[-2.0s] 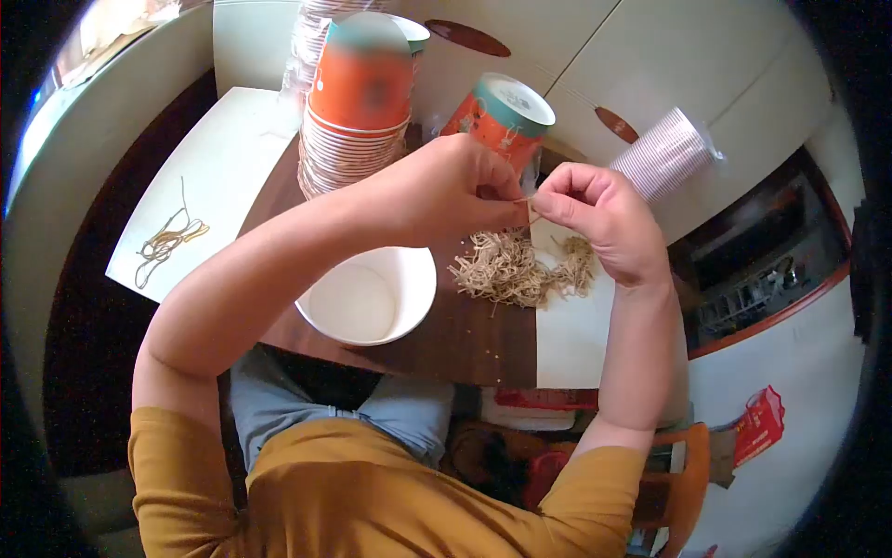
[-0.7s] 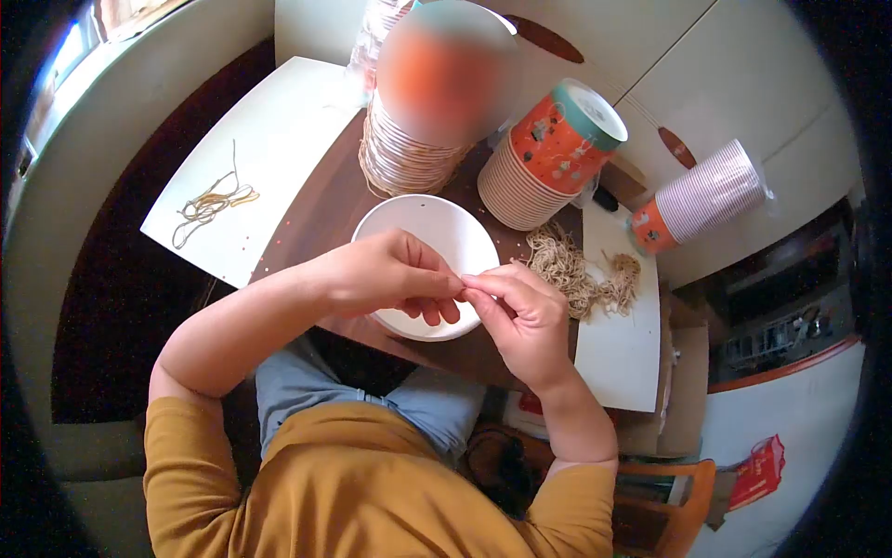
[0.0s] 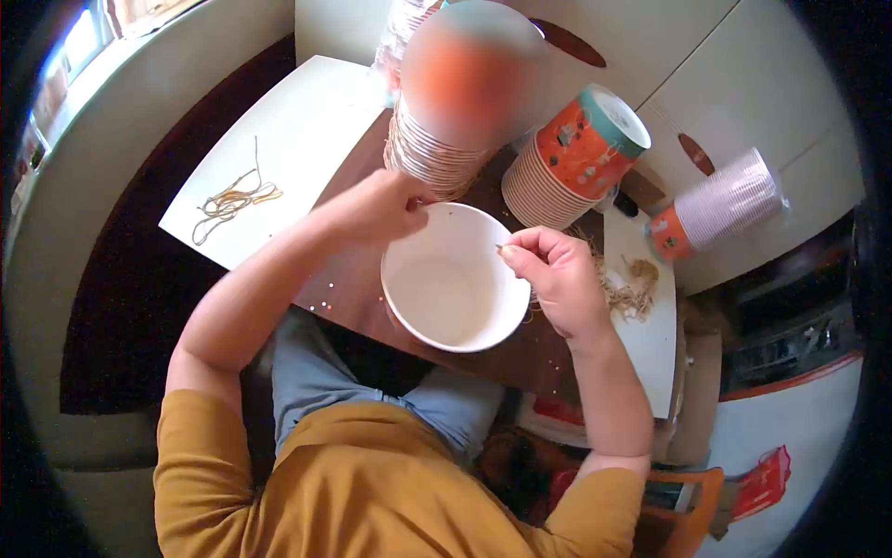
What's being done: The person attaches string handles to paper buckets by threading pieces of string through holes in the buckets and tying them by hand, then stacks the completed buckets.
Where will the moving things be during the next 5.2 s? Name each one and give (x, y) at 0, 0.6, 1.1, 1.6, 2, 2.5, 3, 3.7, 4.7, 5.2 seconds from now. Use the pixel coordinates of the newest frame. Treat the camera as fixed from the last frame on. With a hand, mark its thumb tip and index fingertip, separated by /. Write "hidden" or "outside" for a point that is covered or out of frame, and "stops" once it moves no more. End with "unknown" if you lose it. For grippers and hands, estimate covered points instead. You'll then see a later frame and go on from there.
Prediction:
orange and teal paper bucket: (454, 276) (490, 317) (493, 319) (506, 290) (500, 287) (495, 251) (473, 256) (463, 256) (382, 232) (393, 234)
piece of tan string: (505, 252) (549, 319) (549, 318) (549, 287) (459, 305) (474, 304) (444, 312) (430, 314) (392, 303) (396, 304)
left hand: (422, 216)/(435, 195) (422, 274)/(427, 268) (428, 281)/(437, 270) (433, 298)/(429, 290) (391, 297)/(395, 302) (441, 316)/(452, 308) (411, 346)/(440, 328) (413, 327)/(422, 324) (371, 307)/(368, 300) (393, 322)/(392, 303)
right hand: (505, 249)/(500, 253) (452, 280)/(450, 287) (444, 273)/(443, 284) (447, 300)/(444, 291) (512, 364)/(529, 331) (473, 326)/(483, 319) (435, 374)/(441, 362) (441, 326)/(447, 319) (413, 302)/(397, 293) (408, 306)/(395, 300)

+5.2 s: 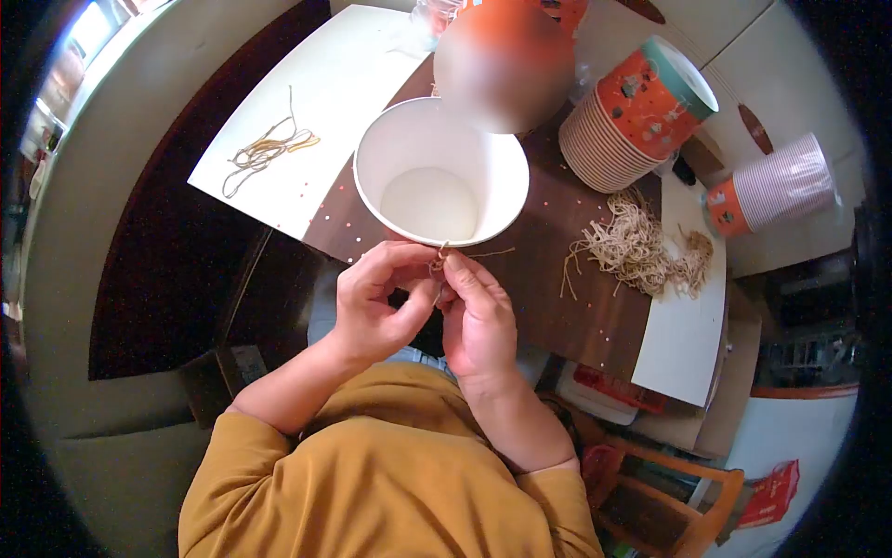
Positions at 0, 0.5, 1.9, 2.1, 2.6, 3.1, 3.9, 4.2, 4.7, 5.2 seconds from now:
orange and teal paper bucket: (440, 174) (444, 181) (455, 187) (449, 185) (433, 192) (479, 197) (540, 186) stops
piece of tan string: (442, 257) (444, 260) (462, 275) (456, 280) (441, 292) (464, 326) (589, 241) (530, 265) (506, 253) (533, 309)
left hand: (437, 277)/(437, 255) (428, 274)/(433, 265) (432, 285)/(425, 286) (436, 286)/(435, 292) (432, 324)/(434, 340) (434, 395)/(433, 397) (467, 241)/(453, 275) (515, 265)/(500, 291) (504, 250)/(492, 279) (515, 260)/(495, 280)
right hand: (455, 259)/(441, 252) (455, 267)/(440, 255) (493, 256)/(496, 261) (491, 253)/(505, 252) (438, 301)/(434, 282) (492, 278)/(493, 272) (632, 240)/(622, 247) (506, 281)/(497, 196) (517, 262)/(510, 247) (526, 269)/(525, 240)

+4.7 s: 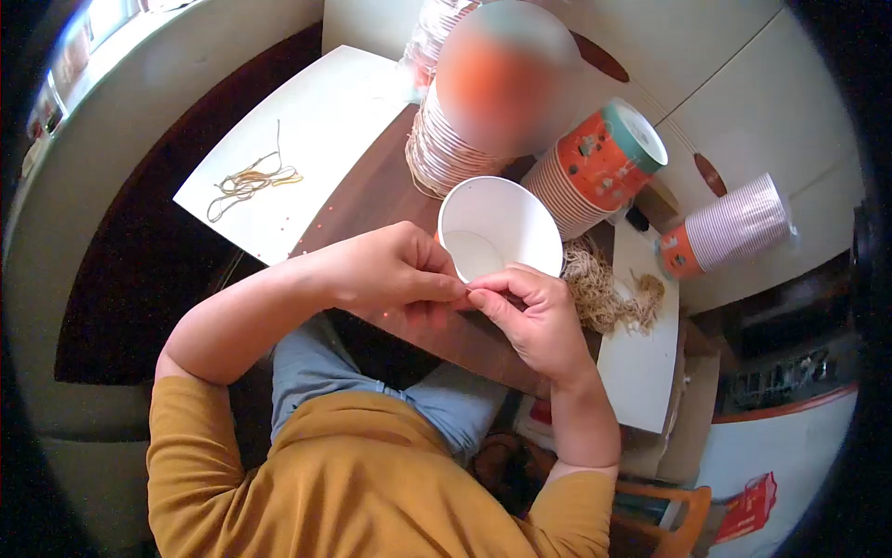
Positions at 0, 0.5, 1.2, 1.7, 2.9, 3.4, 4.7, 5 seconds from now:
orange and teal paper bucket: (499, 234) (499, 234) (504, 278) (506, 280) (504, 273) (516, 271) (518, 289) (515, 290)
piece of tan string: (468, 292) (490, 337) (469, 251) (462, 242) (453, 287) (551, 238) (498, 302) (496, 304)
left hand: (467, 289)/(456, 313) (476, 297)/(458, 313) (450, 254)/(448, 235) (445, 224)/(451, 230) (420, 288)/(423, 292) (472, 293)/(474, 298) (465, 327)/(464, 322) (458, 336)/(459, 330)
right hand: (477, 300)/(472, 287) (484, 305)/(484, 282) (475, 250)/(474, 254) (471, 241)/(471, 243) (477, 357)/(499, 289) (506, 349)/(515, 333) (474, 350)/(480, 334) (475, 355)/(491, 331)

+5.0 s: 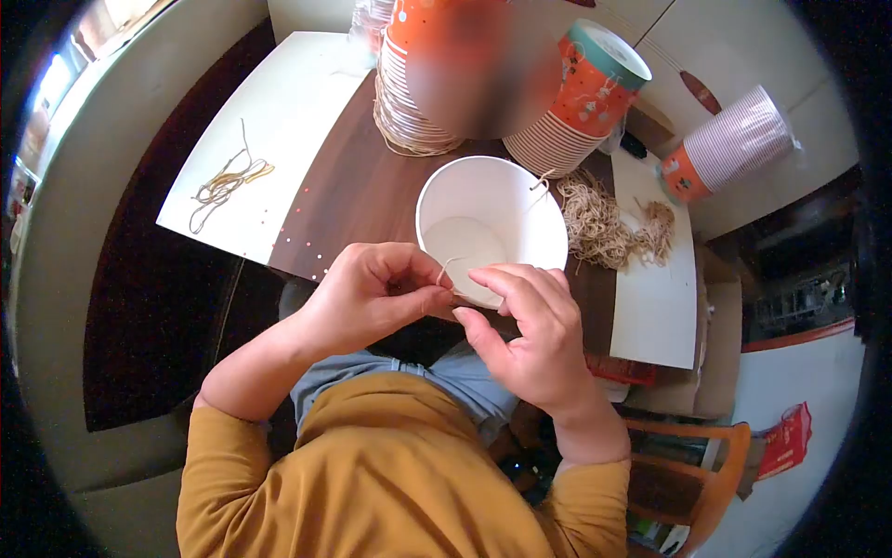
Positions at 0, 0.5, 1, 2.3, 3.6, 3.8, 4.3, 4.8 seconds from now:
orange and teal paper bucket: (491, 230) (483, 241) (409, 205) (411, 189) (417, 181) (410, 179) (403, 177) (394, 198)
piece of tan string: (481, 251) (488, 261) (395, 261) (399, 251) (403, 242) (402, 241) (417, 183) (412, 174)
left hand: (444, 294)/(445, 288) (430, 321)/(439, 308) (412, 294)/(412, 292) (388, 279)/(392, 261) (381, 258)/(386, 249) (384, 261)/(386, 253) (394, 254)/(393, 252) (352, 246)/(346, 255)
right hand: (465, 312)/(477, 283) (457, 340)/(460, 329) (430, 295)/(421, 279) (413, 267)/(398, 259) (420, 258)/(418, 254) (424, 252)/(433, 244) (387, 264)/(399, 247) (409, 269)/(422, 215)

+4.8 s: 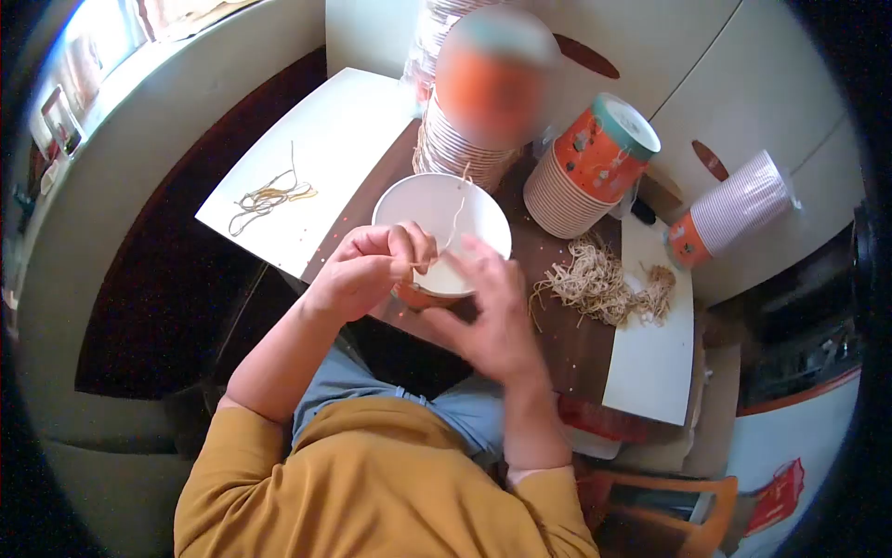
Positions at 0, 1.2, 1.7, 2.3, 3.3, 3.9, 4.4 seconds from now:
orange and teal paper bucket: (440, 240) (511, 58) (499, 74) stops
orange and teal paper bucket: (606, 148) (606, 148) (605, 143) (575, 163) (484, 258) stops
piece of tan string: hidden hidden hidden hidden (626, 229) (605, 238) (480, 269)
left hand: (402, 272)/(394, 279) (512, 82)/(458, 17) (481, 235)/(479, 179) (515, 273)/(518, 193) (619, 233)/(620, 213) (562, 235)/(534, 251) (484, 268)/(474, 285)
right hand: (438, 300)/(455, 257) (535, 67)/(540, 51) (621, 147)/(641, 129) (646, 225)/(636, 209) (627, 218)/(623, 221) (636, 242)/(636, 240) (479, 272)/(477, 229)

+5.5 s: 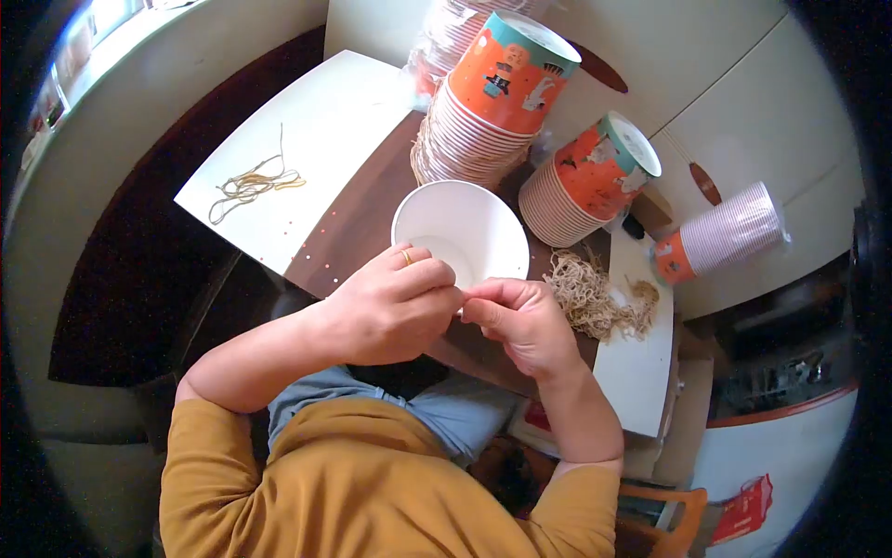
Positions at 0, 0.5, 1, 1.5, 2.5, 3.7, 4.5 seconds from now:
orange and teal paper bucket: (460, 237) (450, 254) (455, 252) (456, 251) (456, 251) (450, 246) (454, 239)
piece of tan string: (461, 300) (444, 219) (515, 243) (514, 240) (512, 240) (393, 294) (477, 331)
left hand: (444, 313)/(455, 307) (392, 203)/(392, 209) (381, 225)/(389, 215) (383, 225)/(395, 213) (384, 228)/(394, 215) (371, 305)/(378, 303) (421, 326)/(442, 311)
right hand: (465, 304)/(454, 300) (434, 223)/(433, 222) (415, 223)/(413, 226) (414, 219)/(413, 224) (409, 219)/(409, 225) (453, 325)/(458, 307) (409, 354)/(411, 344)

